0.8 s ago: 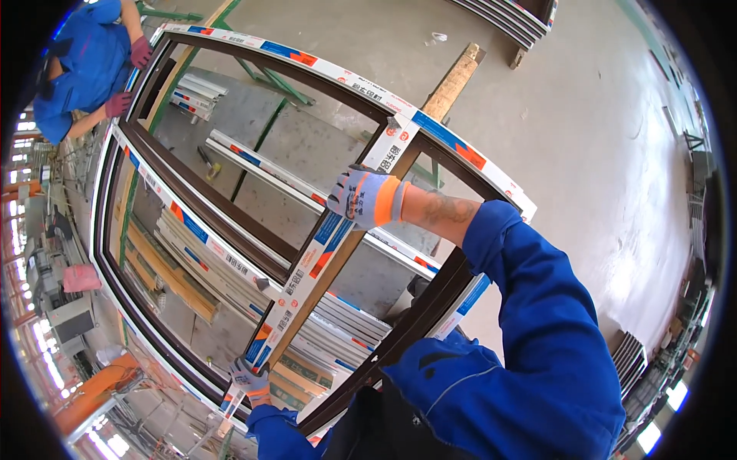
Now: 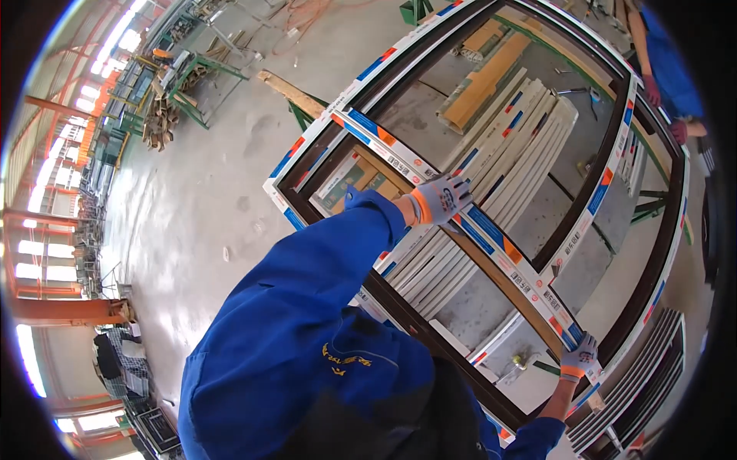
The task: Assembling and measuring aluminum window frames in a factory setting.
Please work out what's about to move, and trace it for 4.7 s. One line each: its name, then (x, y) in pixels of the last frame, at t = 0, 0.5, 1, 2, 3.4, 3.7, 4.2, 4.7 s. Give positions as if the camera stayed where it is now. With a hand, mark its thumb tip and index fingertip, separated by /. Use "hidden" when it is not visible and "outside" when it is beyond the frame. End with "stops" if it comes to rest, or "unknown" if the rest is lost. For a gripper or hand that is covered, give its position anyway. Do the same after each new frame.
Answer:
long aluminum strip with printed white film: (480, 240) (487, 252) (491, 254) (495, 249) (499, 242) (504, 242) (490, 259) (339, 253)
left hand: (459, 211)/(464, 196) (435, 201)/(444, 177) (422, 206)/(432, 168) (428, 202)/(433, 167) (430, 187)/(443, 158) (457, 212)/(474, 177) (450, 230)/(469, 199) (293, 254)/(286, 232)
right hand: (569, 341)/(585, 332) (557, 328)/(580, 316) (546, 315)/(568, 302) (546, 307)/(564, 297) (522, 257)/(517, 251) (521, 253)/(522, 252) (508, 278)/(509, 268) (390, 270)/(396, 258)

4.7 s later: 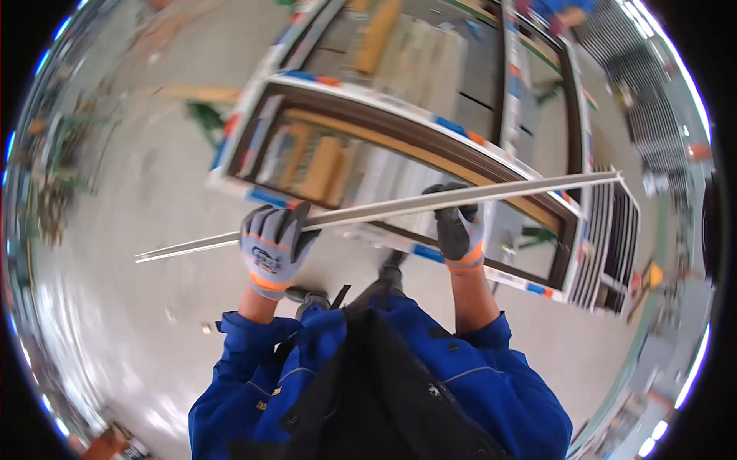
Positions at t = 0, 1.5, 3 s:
long aluminum strip with printed white film: (386, 209) (110, 99) (107, 24)
left hand: (315, 236)/(305, 208) (98, 138)/(97, 134) (97, 38)/(95, 39)
right hand: (449, 206)/(446, 195) (116, 76)/(119, 75) (124, 2)/(124, 3)

